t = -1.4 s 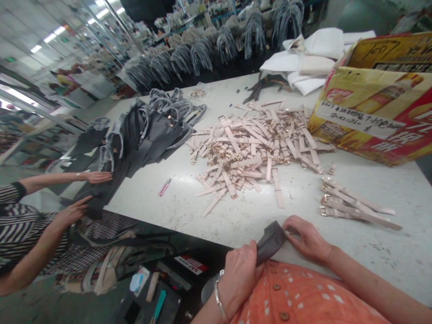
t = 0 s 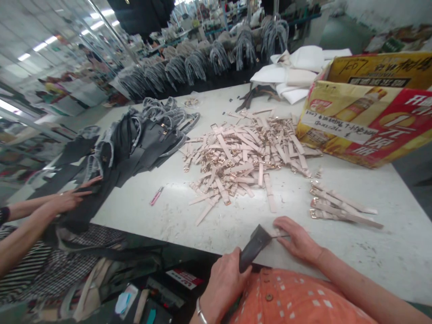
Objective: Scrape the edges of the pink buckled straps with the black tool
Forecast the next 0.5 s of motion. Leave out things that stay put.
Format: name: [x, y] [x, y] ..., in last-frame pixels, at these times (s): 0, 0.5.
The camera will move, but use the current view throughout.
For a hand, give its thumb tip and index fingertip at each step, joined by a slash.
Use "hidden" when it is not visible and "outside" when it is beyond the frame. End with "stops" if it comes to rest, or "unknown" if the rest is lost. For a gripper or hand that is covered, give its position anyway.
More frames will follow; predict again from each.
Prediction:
black handheld tool: [254, 248] [248, 235]
left hand: [246, 265]/[241, 260] [244, 251]/[238, 244]

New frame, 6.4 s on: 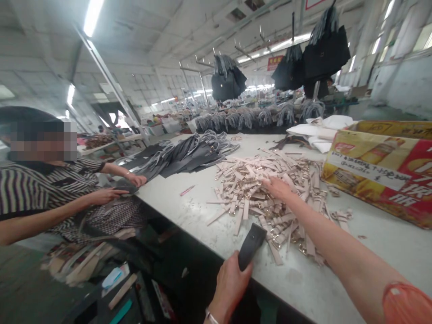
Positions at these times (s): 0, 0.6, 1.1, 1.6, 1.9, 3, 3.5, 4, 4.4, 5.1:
black handheld tool: hidden [254, 246] [253, 246] [252, 245] [261, 263] [292, 287] [284, 280] [281, 283] [288, 282] [291, 292]
pink buckled strap: hidden hidden hidden [301, 243] [319, 285] [341, 292] [338, 292] [343, 293] [342, 296] [340, 297]
right hand: [263, 180]/[268, 179] [282, 207]/[276, 200] [287, 236]/[281, 234] [295, 251]/[291, 244] [316, 291]/[311, 280] [324, 291]/[317, 287] [319, 287]/[315, 280] [325, 289]/[315, 283] [323, 289]/[315, 282] [336, 298]/[318, 275]

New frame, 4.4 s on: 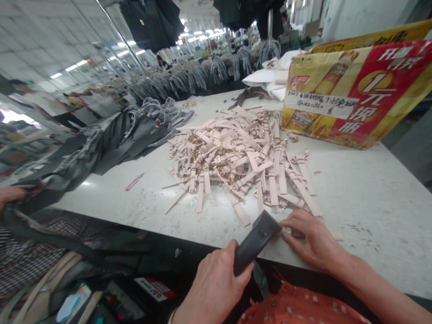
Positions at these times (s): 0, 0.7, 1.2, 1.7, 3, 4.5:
black handheld tool: [255, 241] [259, 249] [269, 236] [269, 239] [261, 243] [248, 260]
pink buckled strap: [302, 234] [301, 235] [306, 235] [307, 236] [306, 234] [305, 249]
left hand: [246, 264]/[239, 265] [244, 270]/[238, 265] [257, 256]/[249, 252] [255, 258]/[249, 257] [249, 262]/[242, 262] [236, 289]/[231, 280]
right hand: [287, 233]/[280, 230] [298, 237]/[282, 224] [300, 237]/[292, 212] [300, 237]/[291, 212] [296, 235]/[289, 222] [287, 246]/[289, 254]

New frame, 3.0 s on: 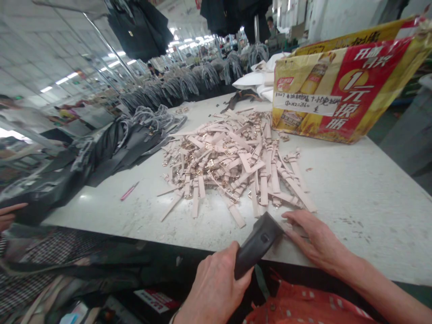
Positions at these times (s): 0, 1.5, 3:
black handheld tool: [257, 244] [245, 262] [248, 248]
pink buckled strap: [300, 231] [300, 246] [304, 246]
left hand: [246, 264]/[239, 264] [234, 291]/[229, 283] [237, 274]/[232, 271]
right hand: [291, 233]/[284, 220] [283, 245]/[286, 253] [290, 241]/[285, 241]

